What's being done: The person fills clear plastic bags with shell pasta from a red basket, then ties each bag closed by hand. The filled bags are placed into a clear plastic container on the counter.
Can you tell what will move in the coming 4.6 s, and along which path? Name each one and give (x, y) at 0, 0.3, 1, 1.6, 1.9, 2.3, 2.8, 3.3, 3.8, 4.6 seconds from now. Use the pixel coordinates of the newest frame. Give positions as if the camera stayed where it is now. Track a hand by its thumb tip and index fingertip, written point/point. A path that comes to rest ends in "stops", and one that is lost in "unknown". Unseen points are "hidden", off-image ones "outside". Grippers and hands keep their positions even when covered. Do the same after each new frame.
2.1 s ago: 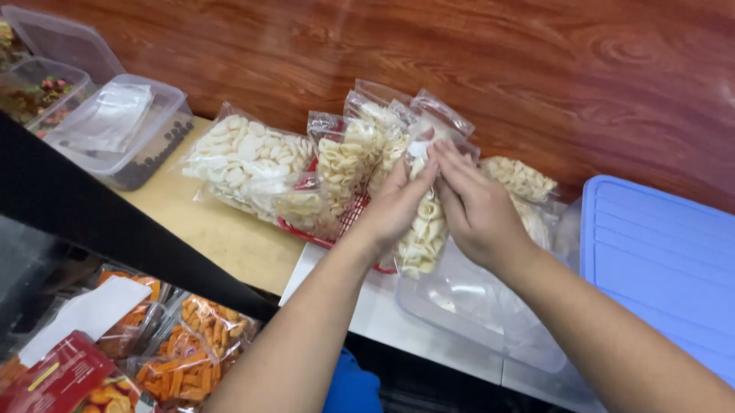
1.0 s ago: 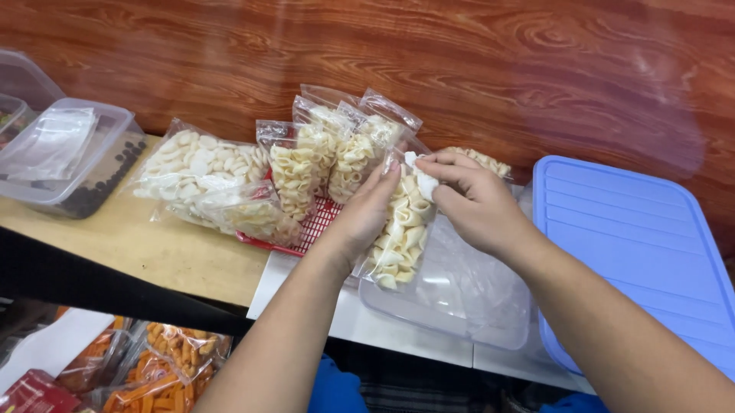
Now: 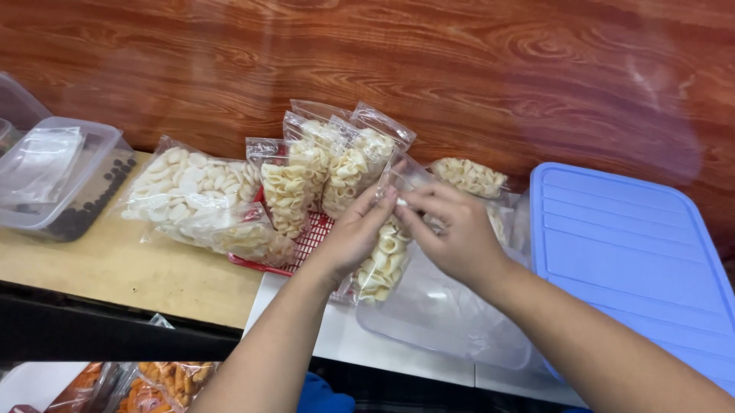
crumpled white tissue: (403, 203) (410, 212) (406, 264) (447, 221) (416, 260) (445, 244) (459, 219) (483, 209) stops
clear bag of shell pasta: (387, 241) (389, 225) (411, 212) (428, 219) (417, 200) (424, 225) (434, 262) (420, 249) (429, 235) (445, 237)
left hand: (393, 183)/(406, 163) (367, 182)/(377, 165) (378, 169)/(381, 159) (401, 181)/(409, 171) (377, 167)/(378, 160) (383, 175)/(389, 163) (455, 213)/(459, 213) (418, 201)/(433, 218) (426, 190)/(415, 165) (439, 192)/(462, 180)
right hand: (396, 208)/(389, 196) (409, 216)/(403, 200) (408, 266)/(401, 256) (446, 228)/(442, 215) (421, 265)/(415, 256) (445, 248)/(441, 233) (456, 225)/(453, 217) (493, 204)/(475, 195) (471, 210)/(469, 191) (489, 205)/(486, 170)

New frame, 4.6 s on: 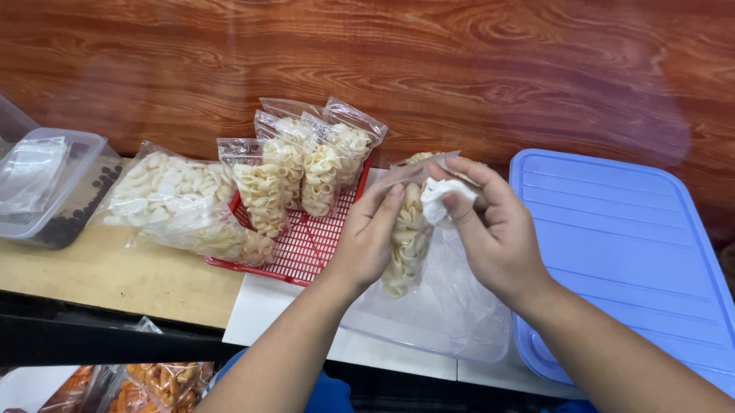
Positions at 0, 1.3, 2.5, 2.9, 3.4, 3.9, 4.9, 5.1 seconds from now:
crumpled white tissue: (442, 198) (367, 276) (499, 188) (435, 208) (360, 157) (398, 165) (321, 204) (346, 205)
clear bag of shell pasta: (408, 229) (350, 189) (438, 174) stops
clear bag of shell pasta: (320, 173) (320, 173) (320, 173) (320, 173) (320, 159) (341, 173) (279, 254) (290, 252)
left hand: (398, 184)/(422, 171) (296, 158)/(329, 136) (390, 177)/(382, 160) (361, 205)/(349, 188) (330, 226)/(303, 184) (346, 190)/(304, 147) (317, 229)/(317, 191) (332, 230)/(325, 205)
right hand: (446, 195)/(444, 160) (386, 282)/(358, 266) (477, 198)/(495, 161) (403, 214)/(406, 187) (332, 151)/(346, 153) (380, 141)/(376, 150) (331, 218)/(313, 201) (343, 214)/(334, 203)

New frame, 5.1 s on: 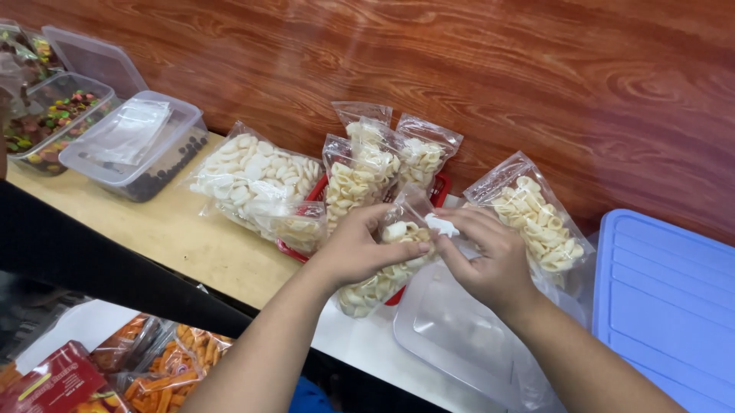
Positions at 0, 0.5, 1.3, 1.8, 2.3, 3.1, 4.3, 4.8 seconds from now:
crumpled white tissue: (441, 225) (451, 221) (451, 229) (461, 217) (423, 233) (403, 260) (454, 221) (481, 211)
clear bag of shell pasta: (385, 259) (387, 260) (387, 269) (390, 272) (406, 260) (412, 221) (381, 246) (422, 212)
left hand: (432, 248)/(427, 221) (429, 233)/(432, 185) (435, 248)/(442, 204) (445, 260)/(451, 211) (422, 187)/(434, 193) (400, 165)/(406, 146) (391, 193)/(409, 195) (475, 260)/(442, 157)
right hand: (436, 233)/(430, 220) (466, 206)/(462, 204) (430, 241)/(430, 228) (441, 221)/(444, 211) (423, 253)/(411, 223) (411, 272)/(393, 246) (443, 231)/(439, 209) (475, 206)/(471, 207)

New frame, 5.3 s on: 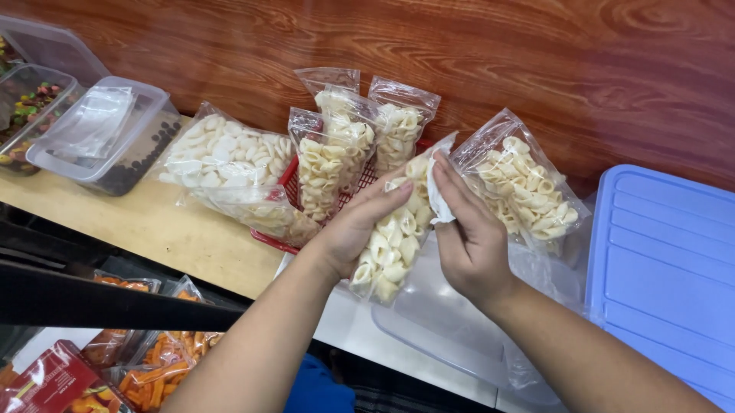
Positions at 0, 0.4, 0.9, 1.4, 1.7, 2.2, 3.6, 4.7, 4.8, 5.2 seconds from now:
crumpled white tissue: (439, 193) (371, 272) (458, 174) (530, 150) (598, 150) (587, 157) (478, 180) (317, 198) (331, 188) (399, 203)
clear bag of shell pasta: (399, 229) (374, 184) (427, 217) (463, 158) (511, 162) (508, 180) (525, 187) stops
clear bag of shell pasta: (272, 217) (272, 217) (272, 217) (272, 217) (272, 217) (272, 217) (272, 217) (270, 208) (274, 195) (338, 210)
left hand: (414, 187)/(425, 161) (342, 131)/(418, 139) (428, 172)/(417, 136) (477, 181)/(424, 120) (496, 194)/(479, 129) (465, 207)/(500, 173) (427, 203)/(426, 168) (264, 232)/(221, 198) (269, 224)/(232, 183) (347, 206)/(322, 159)
right hand: (439, 207)/(433, 169) (380, 294)/(353, 259) (456, 184)/(438, 169) (516, 147)/(491, 145) (602, 134)/(580, 127) (581, 143)/(564, 159) (449, 191)/(478, 165) (274, 201)/(284, 186) (294, 182)/(307, 178) (384, 165)/(381, 185)

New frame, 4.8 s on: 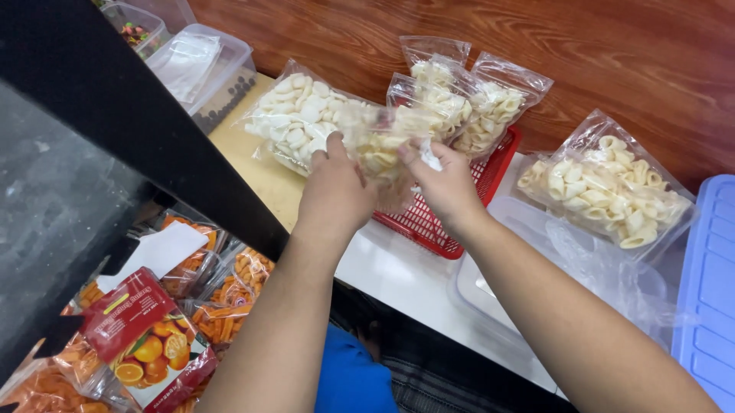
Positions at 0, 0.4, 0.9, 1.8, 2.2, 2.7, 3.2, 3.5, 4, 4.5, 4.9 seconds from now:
crumpled white tissue: (430, 157) (505, 178) (562, 201) (624, 198) (654, 208) (633, 211) (673, 174) (647, 192) (604, 221) (560, 251) (590, 268)
clear bag of shell pasta: (379, 155) (451, 175) (520, 246) (528, 244) (529, 239) (519, 225) (528, 225) (529, 195) (523, 158) (520, 166) (551, 199)
left hand: (367, 183)/(334, 140) (474, 171)/(444, 124) (549, 223)/(558, 174) (580, 258)/(577, 212) (578, 243)/(576, 208) (564, 220)/(568, 180) (556, 189)/(543, 169) (545, 141)/(537, 131) (512, 125)/(523, 121) (500, 123)/(478, 116) (526, 141)/(531, 120)
right hand: (397, 146)/(404, 144) (500, 138)/(487, 159) (567, 217)/(554, 174) (595, 210)/(587, 174) (598, 202)/(615, 218) (596, 216)/(593, 201) (686, 177)/(674, 151) (544, 249)/(550, 184) (479, 292)/(516, 208) (547, 267)/(569, 212) (607, 225)/(576, 206)

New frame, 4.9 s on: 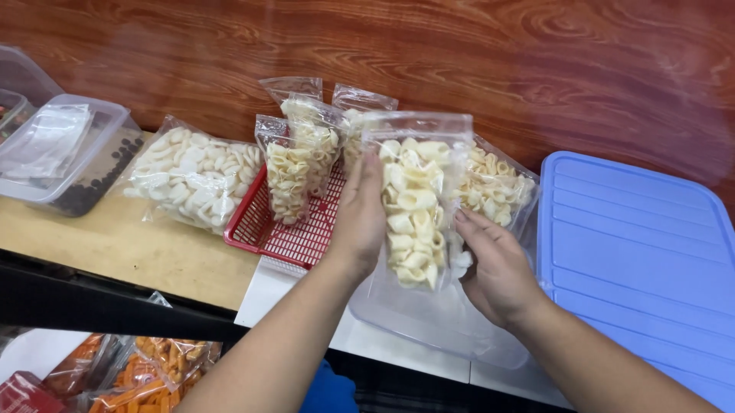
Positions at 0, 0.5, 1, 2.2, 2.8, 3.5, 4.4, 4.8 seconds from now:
crumpled white tissue: (459, 259) (443, 242) (424, 222) (519, 187) (479, 222) (566, 174) (560, 167) (467, 214)
clear bag of shell pasta: (416, 204) (458, 223) (425, 223) (413, 271) (398, 258) (478, 157) (452, 155) (452, 155)
left hand: (360, 161)/(372, 140) (413, 168)/(442, 162) (406, 176)/(417, 181) (434, 203)/(444, 232) (411, 185)/(428, 215) (400, 169)/(409, 166) (422, 201)/(423, 187) (395, 208)/(390, 197)
right hand: (461, 219)/(438, 206) (474, 189)/(455, 179) (422, 243)/(427, 198) (504, 185)/(501, 161) (467, 231)/(447, 230) (550, 162)/(548, 171) (551, 167)/(550, 170) (466, 211)/(450, 196)

